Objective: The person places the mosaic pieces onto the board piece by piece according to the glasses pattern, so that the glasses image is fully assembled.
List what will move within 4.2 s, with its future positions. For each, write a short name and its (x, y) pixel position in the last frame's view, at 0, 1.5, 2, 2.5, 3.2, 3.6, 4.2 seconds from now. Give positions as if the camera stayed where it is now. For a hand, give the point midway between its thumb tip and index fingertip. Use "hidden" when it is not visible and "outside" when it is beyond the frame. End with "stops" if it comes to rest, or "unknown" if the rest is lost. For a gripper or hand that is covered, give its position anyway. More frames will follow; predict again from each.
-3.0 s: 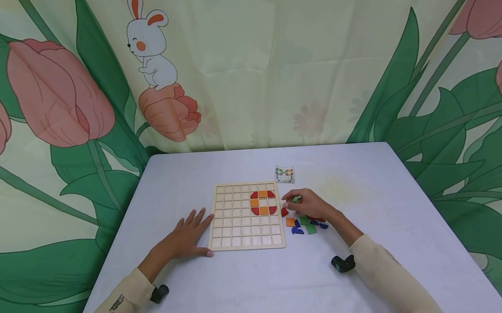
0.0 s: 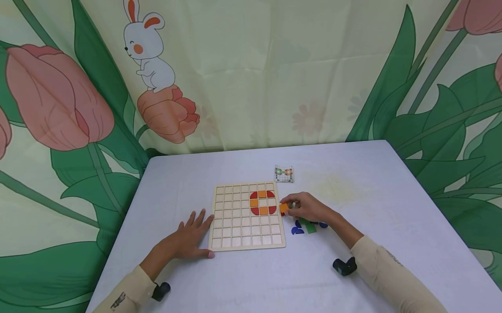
orange square tile: (284, 208) (272, 201) stops
right hand: (285, 210) (274, 203) (272, 202) (273, 203) (288, 201) (310, 205) (321, 210)

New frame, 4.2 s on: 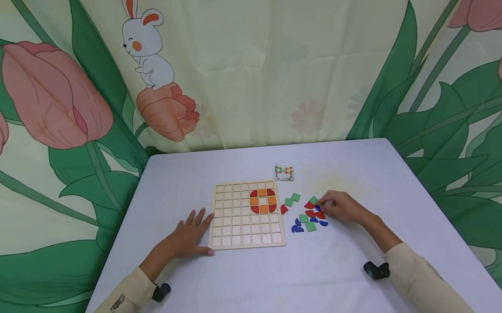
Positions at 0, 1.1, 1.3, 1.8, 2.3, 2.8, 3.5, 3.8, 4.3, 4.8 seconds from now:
blue semicircle tile: (318, 208) (324, 210) (324, 210) (323, 209) (317, 207) (298, 210) (278, 214) (275, 214) stops
right hand: (322, 208) (327, 212) (327, 212) (325, 212) (316, 211) (298, 213) (278, 217) stops

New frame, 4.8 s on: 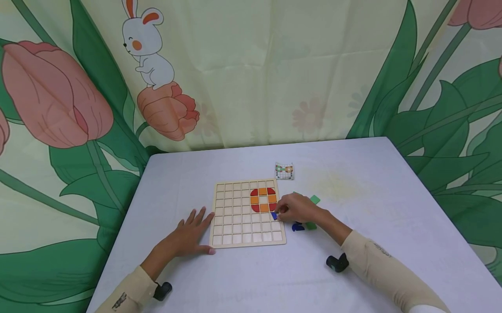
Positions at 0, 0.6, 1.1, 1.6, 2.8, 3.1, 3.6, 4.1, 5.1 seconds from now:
blue semicircle tile: (324, 222) (324, 222) (324, 222) (323, 220) (323, 220) (324, 220) (323, 217) (322, 217) (311, 216)
right hand: (279, 218) (280, 213) (315, 213) (328, 224) (325, 225) (324, 225) (327, 219) (326, 218) (314, 218)

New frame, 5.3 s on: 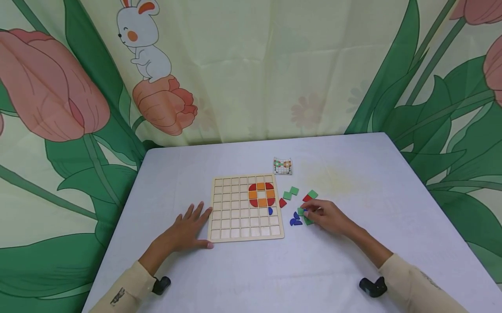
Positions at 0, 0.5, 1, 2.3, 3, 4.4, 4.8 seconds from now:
blue semicircle tile: (305, 211) (288, 213) (276, 218) (272, 220) stops
right hand: (305, 213) (288, 217) (275, 222) (276, 223) (309, 207) (315, 221) (312, 218)

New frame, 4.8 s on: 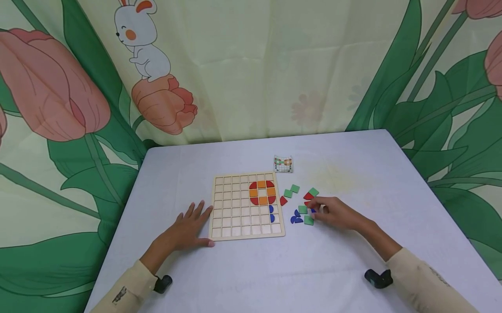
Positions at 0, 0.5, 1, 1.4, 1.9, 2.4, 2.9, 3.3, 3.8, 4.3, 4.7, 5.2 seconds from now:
blue semicircle tile: (313, 210) (290, 214) (272, 223) (271, 224) (267, 228) stops
right hand: (312, 216) (291, 218) (274, 225) (272, 225) (269, 228) (268, 231) (268, 231) (271, 228) (293, 202) (317, 192) stops

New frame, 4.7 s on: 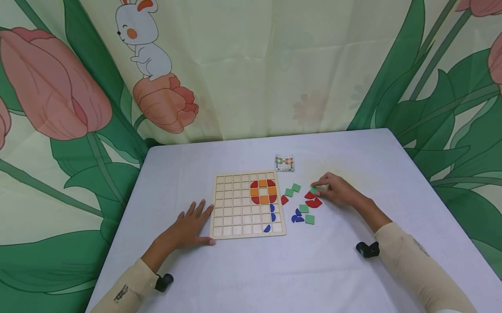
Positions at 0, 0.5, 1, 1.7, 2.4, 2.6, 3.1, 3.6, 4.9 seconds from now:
green square tile: (315, 190) (319, 190) (312, 188) (287, 187) (263, 189) (258, 189) (248, 190) stops
right hand: (318, 192) (319, 193) (314, 188) (289, 187) (265, 190) (261, 190) (249, 192) (247, 193) (294, 184)

